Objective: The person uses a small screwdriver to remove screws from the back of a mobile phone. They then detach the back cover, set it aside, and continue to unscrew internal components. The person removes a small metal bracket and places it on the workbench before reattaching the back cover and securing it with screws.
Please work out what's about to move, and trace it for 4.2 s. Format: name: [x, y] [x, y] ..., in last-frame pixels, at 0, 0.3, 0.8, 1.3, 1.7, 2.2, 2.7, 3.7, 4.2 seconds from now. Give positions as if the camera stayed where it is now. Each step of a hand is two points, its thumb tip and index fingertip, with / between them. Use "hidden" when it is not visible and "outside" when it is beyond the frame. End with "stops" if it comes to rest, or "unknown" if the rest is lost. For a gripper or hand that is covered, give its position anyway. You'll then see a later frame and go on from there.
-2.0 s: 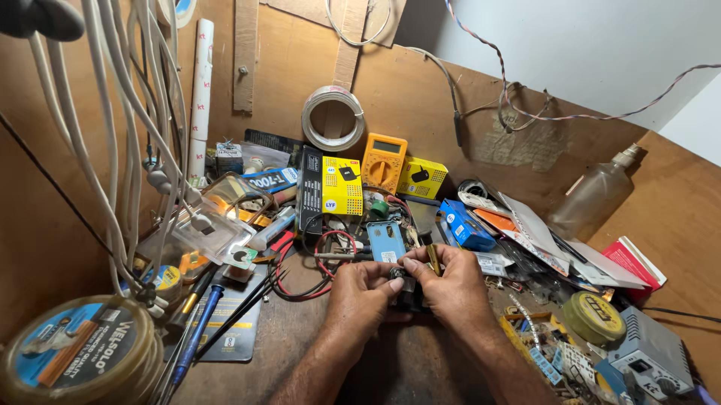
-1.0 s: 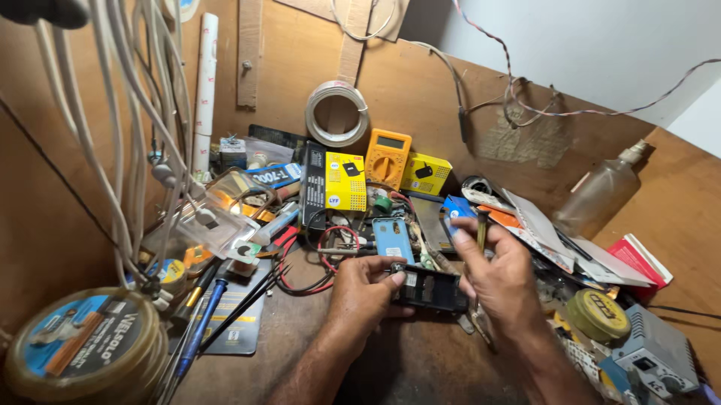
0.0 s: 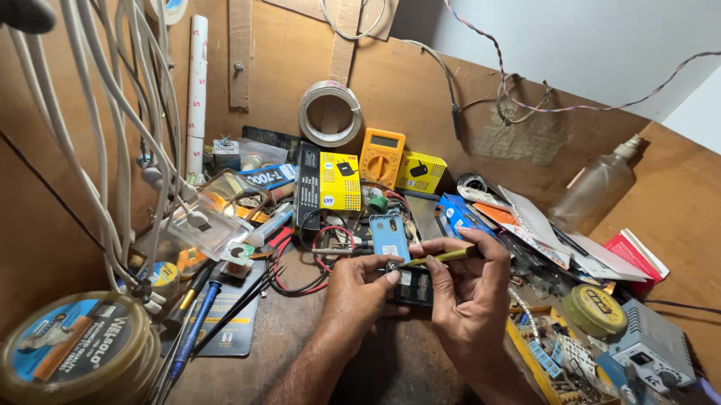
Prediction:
small yellow screwdriver: [442, 258] [438, 258] [427, 263] [424, 257] [417, 254] [407, 257] [406, 260] [408, 259] [485, 232]
right hand: [431, 263]/[459, 232] [427, 261]/[454, 233] [409, 261]/[438, 253] [414, 263]/[425, 243] [417, 256]/[437, 252] [423, 256]/[427, 248] [410, 260]/[431, 250] [411, 261]/[419, 252] [491, 229]/[489, 232]

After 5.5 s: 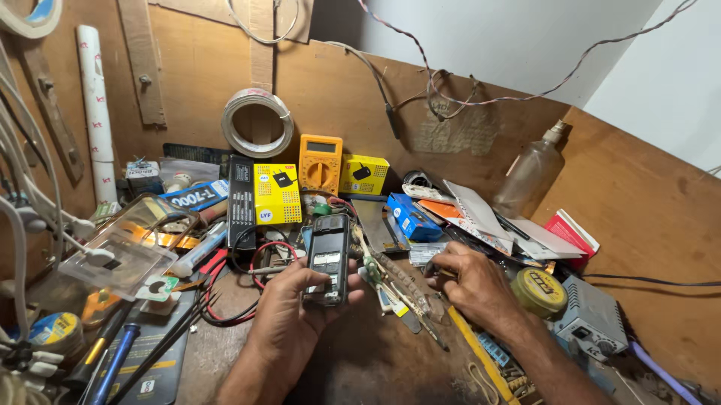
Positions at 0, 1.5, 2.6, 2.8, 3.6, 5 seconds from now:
black mobile phone: [328, 259] [325, 262] [324, 262] [324, 262] [323, 262] [285, 253]
small yellow screwdriver: [434, 268] [454, 266] [450, 265] [449, 264] [458, 262] [384, 308]
left hand: [322, 274]/[336, 259] [322, 278]/[335, 259] [318, 270]/[329, 256] [318, 271]/[331, 255] [318, 271]/[330, 256] [280, 260]/[291, 248]
right hand: [449, 283]/[435, 263] [438, 278]/[442, 274] [434, 276]/[443, 261] [435, 270]/[442, 266] [439, 271]/[443, 269] [373, 314]/[374, 308]

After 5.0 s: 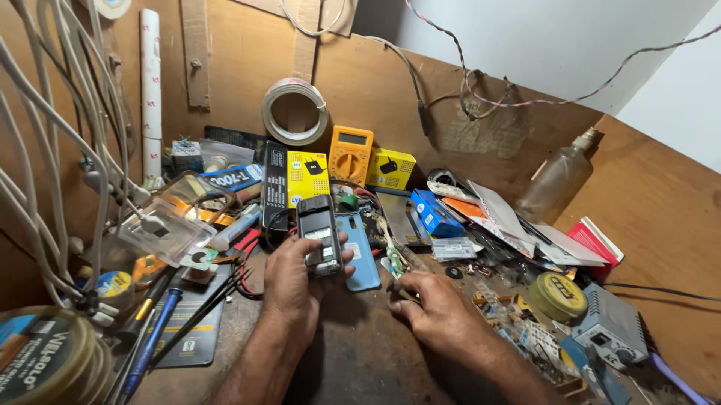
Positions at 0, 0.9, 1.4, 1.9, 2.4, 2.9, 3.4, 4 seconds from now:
black mobile phone: [320, 235] [341, 243] [348, 244] [334, 251] stops
small yellow screwdriver: [408, 296] [409, 300] [432, 272] [416, 255] [405, 251] stops
left hand: [315, 241]/[325, 232] [352, 259]/[345, 245] [365, 259]/[365, 253] [363, 257]/[353, 240] [361, 258]/[358, 246] stops
right hand: [397, 301]/[399, 295] [398, 308]/[402, 297] [413, 265]/[403, 277] [394, 244]/[389, 248] [381, 243]/[381, 246] stops

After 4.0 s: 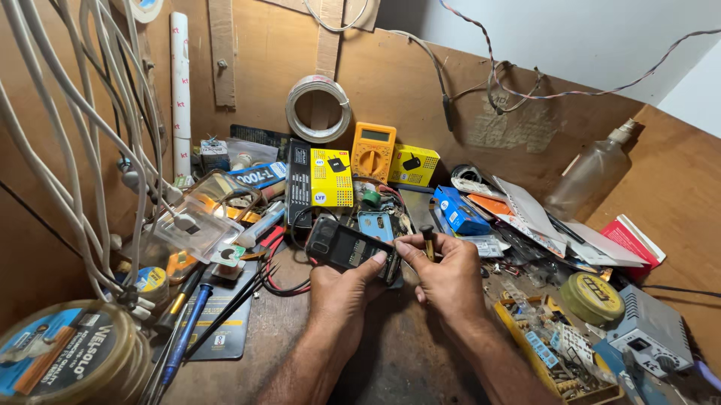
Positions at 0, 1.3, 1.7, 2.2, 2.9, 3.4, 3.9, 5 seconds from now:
black mobile phone: [353, 250] [340, 248] stops
small yellow screwdriver: [429, 249] [436, 255] [431, 260] [423, 260] [410, 252] [403, 255] [404, 249] [409, 249]
left hand: [382, 257]/[379, 248] [368, 253]/[371, 247] stops
right hand: [401, 244]/[402, 245] [429, 259]/[453, 239] [421, 264]/[442, 242] [414, 266]/[432, 244] [399, 251]/[415, 246] [402, 250]/[426, 253] [405, 254]/[418, 240] [404, 257]/[414, 240]

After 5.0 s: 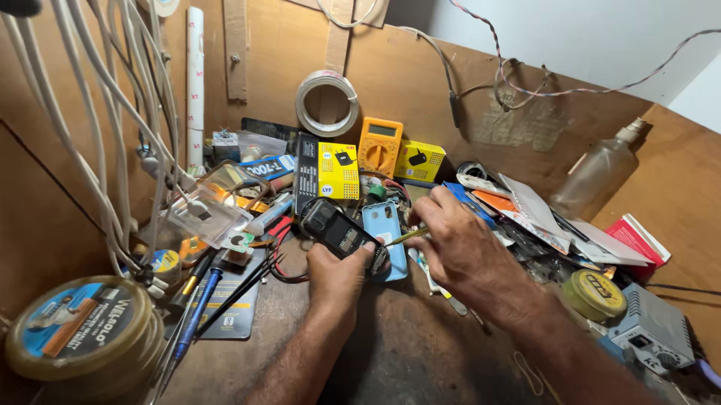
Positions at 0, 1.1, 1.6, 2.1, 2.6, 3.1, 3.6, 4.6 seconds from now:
black mobile phone: [344, 236] [350, 238] [350, 239] [350, 238] [353, 232] [352, 236] [353, 236] [367, 245]
small yellow screwdriver: [413, 234] [415, 241] [420, 241] [419, 239] [423, 234] [420, 238] [421, 234] [532, 230]
left hand: [373, 244]/[373, 240] [380, 248]/[382, 247] [379, 250]/[381, 243] [378, 248]/[381, 245] [381, 247]/[385, 249] [382, 246]/[381, 242] [380, 248]/[376, 241] [379, 233]/[385, 233]
right hand: [408, 242]/[418, 225] [409, 243]/[424, 237] [413, 246]/[426, 240] [413, 246]/[421, 237] [411, 237]/[419, 231] [409, 241]/[422, 235] [408, 235]/[421, 231] [520, 237]/[521, 225]

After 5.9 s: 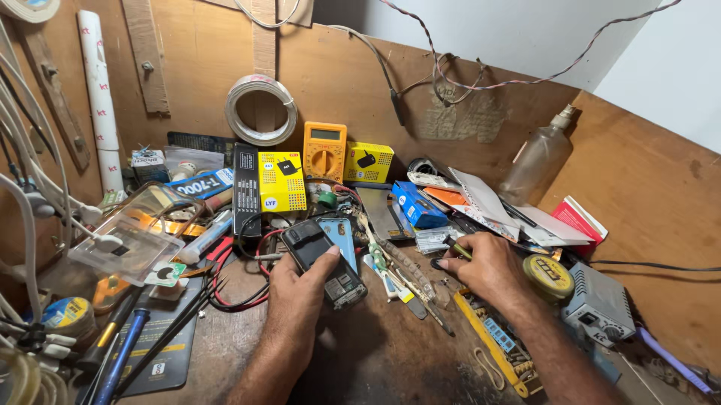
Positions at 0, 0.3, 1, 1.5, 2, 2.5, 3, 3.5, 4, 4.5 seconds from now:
black mobile phone: [324, 263] [316, 263] [299, 260] [296, 264] [317, 262] [327, 273] stops
small yellow screwdriver: [462, 251] [458, 251] [417, 278] [402, 292] [399, 289] [379, 247] [368, 251] [368, 252] [366, 253] [386, 241]
left hand: [333, 250]/[333, 249] [326, 248]/[329, 246] [304, 246]/[304, 242] [290, 249]/[294, 239] [321, 258]/[313, 245] [332, 267]/[323, 252] [330, 269]/[319, 257] stops
right hand: [442, 265]/[451, 258] [444, 258]/[454, 254] [395, 290]/[401, 288] [381, 305]/[392, 299] [380, 294]/[389, 284] [357, 250]/[358, 254] [347, 255]/[351, 257] [345, 257]/[352, 259] [343, 259]/[350, 259] [367, 242]/[364, 245]

